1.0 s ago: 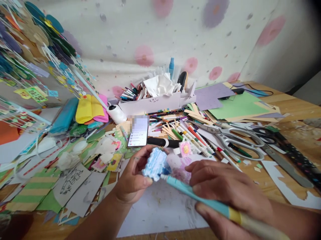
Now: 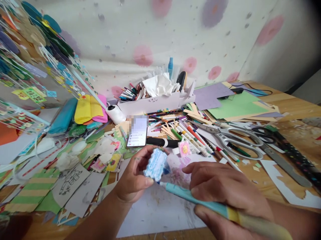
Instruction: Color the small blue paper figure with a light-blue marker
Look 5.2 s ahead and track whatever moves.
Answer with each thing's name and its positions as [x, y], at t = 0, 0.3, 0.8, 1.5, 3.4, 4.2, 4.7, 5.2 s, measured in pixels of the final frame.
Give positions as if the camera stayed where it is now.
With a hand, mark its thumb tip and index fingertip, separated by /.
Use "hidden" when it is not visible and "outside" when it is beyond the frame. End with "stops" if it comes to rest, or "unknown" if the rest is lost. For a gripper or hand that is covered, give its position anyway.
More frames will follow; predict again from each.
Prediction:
small blue paper figure: [156, 165] [155, 165] [154, 165] [156, 165] [161, 165] [157, 173] [158, 173] [165, 186]
light-blue marker with yellow end: [224, 211] [224, 205] [224, 205] [219, 183] hidden [199, 196] [197, 202] [187, 149]
left hand: [156, 182]/[161, 149] [155, 183]/[159, 148] [153, 183]/[158, 149] [155, 183]/[160, 150] [161, 183]/[167, 152] [158, 195]/[167, 158] [158, 194]/[168, 158] [163, 219]/[176, 172]
right hand: [196, 204]/[192, 204] [198, 202]/[192, 203] [200, 195]/[193, 200] [197, 181]/[195, 185] unknown

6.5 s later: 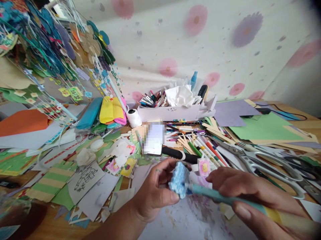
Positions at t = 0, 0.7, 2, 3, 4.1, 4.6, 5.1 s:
small blue paper figure: [179, 180] [181, 180] [182, 182] [182, 186] stops
light-blue marker with yellow end: [256, 209] [254, 193] [253, 202] [259, 215] outside outside outside
left hand: [181, 205]/[184, 165] [181, 201]/[182, 161] [184, 204]/[188, 165] [183, 211]/[189, 169] [185, 216]/[192, 172] stops
right hand: [230, 195]/[223, 194] [228, 193]/[224, 193] [226, 211]/[221, 207] [229, 212]/[226, 209] outside/[224, 235] outside/[225, 238] outside

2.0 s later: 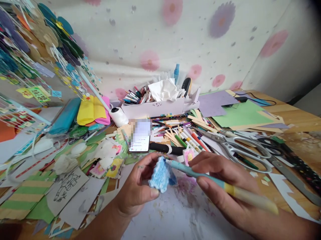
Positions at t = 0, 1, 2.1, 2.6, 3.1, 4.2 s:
light-blue marker with yellow end: [221, 185] [224, 196] [230, 239] [227, 230] [239, 230] [235, 209]
left hand: [163, 197]/[169, 159] [161, 204]/[170, 162] [162, 208]/[172, 165] [161, 206]/[171, 163] [161, 208]/[173, 164] [160, 200]/[166, 158]
right hand: [198, 198]/[192, 195] [201, 198]/[196, 196] [199, 226]/[192, 221] [200, 233]/[192, 224] [206, 223]/[199, 225] [204, 210]/[199, 214]

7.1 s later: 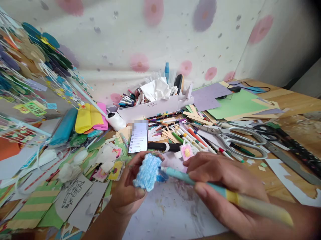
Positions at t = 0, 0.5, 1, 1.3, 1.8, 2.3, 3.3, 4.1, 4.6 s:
small blue paper figure: [149, 172] [148, 172] [148, 170] [149, 171] [149, 170] [150, 170] [148, 171] [153, 175] [156, 179]
light-blue marker with yellow end: [223, 193] [224, 203] [219, 191] [223, 211] [219, 212] [219, 219] [227, 217] [216, 194] [217, 189]
left hand: [146, 193]/[153, 154] [144, 191]/[153, 154] [146, 191]/[154, 155] [148, 191]/[154, 154] [147, 189]/[153, 154] [149, 190]/[154, 154] [147, 193]/[152, 155] [152, 198]/[157, 156] [157, 204]/[163, 162]
right hand: [196, 181]/[193, 187] [195, 187]/[193, 193] [194, 190]/[190, 196] [193, 197]/[192, 205] [190, 209]/[188, 215] [190, 216]/[186, 219] [193, 211]/[189, 212] [189, 189]/[186, 190] [191, 190]/[186, 193]

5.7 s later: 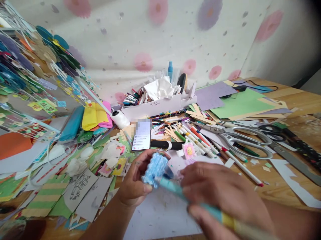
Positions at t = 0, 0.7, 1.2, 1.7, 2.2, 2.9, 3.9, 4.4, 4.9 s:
small blue paper figure: [155, 170] [155, 171] [156, 170] [154, 166] [153, 162] [152, 161] [157, 161] [170, 166] [173, 168]
light-blue marker with yellow end: [218, 215] [223, 212] [220, 198] [214, 191] [203, 172] [212, 182] [207, 140] [195, 153] [199, 154]
left hand: [154, 191]/[161, 153] [154, 191]/[160, 153] [156, 192]/[161, 153] [153, 185]/[156, 149] [152, 180]/[156, 149] [152, 177]/[157, 147] [159, 174]/[159, 148] [163, 173]/[171, 150] [165, 180]/[174, 149]
right hand: [189, 194]/[185, 195] [192, 188]/[188, 192] [193, 186]/[191, 193] [190, 182]/[185, 186] [184, 174]/[179, 172] [191, 180]/[186, 179] [194, 148]/[189, 136] [179, 165]/[186, 153] [182, 167]/[189, 152]

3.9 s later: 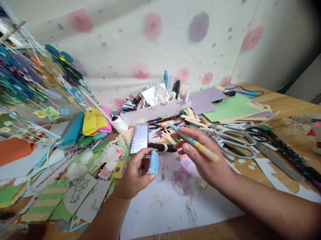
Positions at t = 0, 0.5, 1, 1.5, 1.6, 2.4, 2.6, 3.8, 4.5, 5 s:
small blue paper figure: [153, 163] [164, 167] [166, 168] [166, 169] [167, 167] [162, 179] [158, 183] [155, 178] stops
light-blue marker with yellow end: [194, 143] [185, 154] [188, 155] [188, 155] [190, 155] [206, 138] [187, 152] [179, 161] [177, 166] [178, 168]
left hand: [154, 174]/[155, 151] [158, 174]/[165, 152] [160, 179]/[168, 152] [162, 184]/[156, 151] [160, 181]/[153, 154] [161, 198]/[165, 171] [160, 184]/[159, 189] [157, 183]/[158, 170] [154, 182]/[157, 176] [154, 182]/[156, 176]
right hand: [183, 150]/[179, 140] [171, 165]/[178, 155] [173, 167]/[180, 154] [172, 161]/[181, 155] [173, 160]/[182, 154] [195, 137]/[183, 132] [177, 152]/[181, 153] [168, 168]/[171, 167] [166, 171]/[168, 173] [168, 172]/[170, 173]

